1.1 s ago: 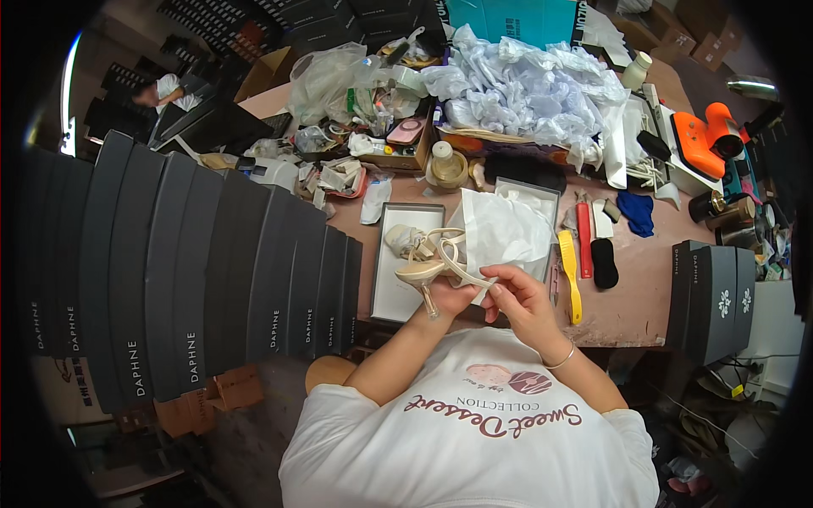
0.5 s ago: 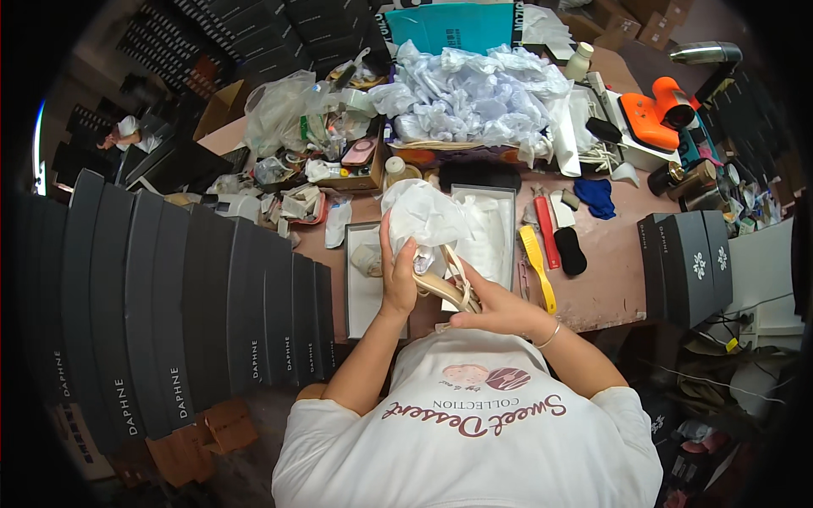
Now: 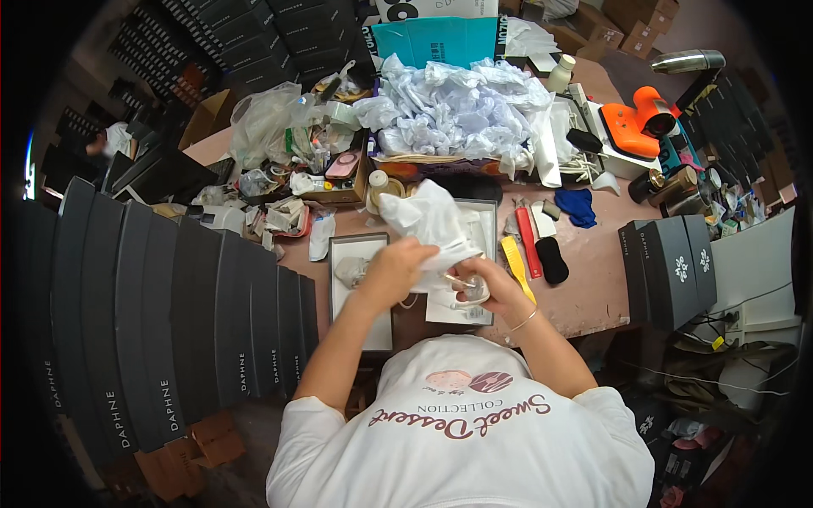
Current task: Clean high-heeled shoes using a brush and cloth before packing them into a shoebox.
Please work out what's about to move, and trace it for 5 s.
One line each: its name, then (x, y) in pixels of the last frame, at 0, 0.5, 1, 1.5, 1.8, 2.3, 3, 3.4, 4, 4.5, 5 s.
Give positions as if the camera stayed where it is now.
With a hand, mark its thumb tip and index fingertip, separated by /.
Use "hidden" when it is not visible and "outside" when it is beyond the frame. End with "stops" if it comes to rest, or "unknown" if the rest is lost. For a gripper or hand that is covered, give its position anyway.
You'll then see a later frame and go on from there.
beige high-heeled sandal: (462, 284) (494, 314) hidden hidden hidden hidden hidden hidden hidden hidden hidden
white shoe dust bag: (429, 222) (465, 235) (507, 255) (353, 247) (564, 266) (579, 284) stops
long translucent tissue paper sheet: (475, 232) (475, 232) (475, 232) (475, 232) (475, 232) (454, 225) (484, 201) (545, 225) (479, 210) (458, 248) (482, 229)
small crumpled white wrapper: hidden hidden hidden hidden hidden hidden hidden hidden hidden (462, 241) (464, 260)
left hand: (416, 266)/(431, 250) (453, 276)/(468, 259) (512, 345)/(537, 321) (359, 270)/(357, 256) (478, 290)/(475, 266) (413, 271)/(402, 270) (491, 293)/(495, 267) (443, 293)/(445, 286) (363, 262)/(366, 261) (361, 284)/(363, 283) (441, 276)/(430, 244)
right hand: (466, 267)/(456, 269) (495, 285)/(469, 277) (504, 262)/(494, 242) (425, 316)/(419, 284) (547, 278)/(550, 266) (461, 259)/(465, 233) (505, 260)/(505, 247) (597, 245)/(594, 239) (593, 254)/(602, 252) (479, 269)/(473, 244) (446, 311)/(444, 286)

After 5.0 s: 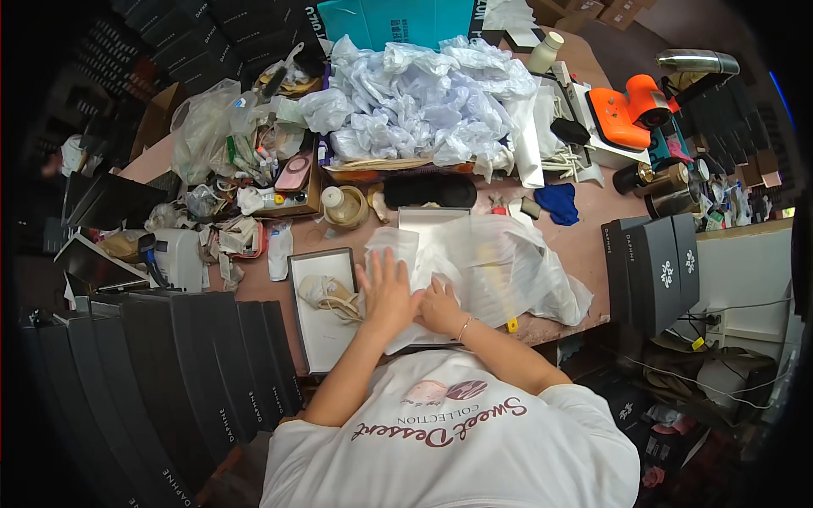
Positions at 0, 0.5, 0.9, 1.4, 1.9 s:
long translucent tissue paper sheet: (457, 269) (425, 278) (460, 273) (471, 279) (432, 296)
small crumpled white wrapper: (436, 264) (427, 268) (425, 262) (426, 280) (426, 297)
left hand: (411, 295)/(397, 261) (336, 270)/(324, 240) (403, 289)/(389, 261) (391, 273)/(388, 264) (401, 295)/(386, 277)
right hand: (419, 319)/(415, 292) (415, 311)/(415, 283) (393, 312)/(390, 279) (434, 295)/(453, 253) (449, 280)/(462, 249)

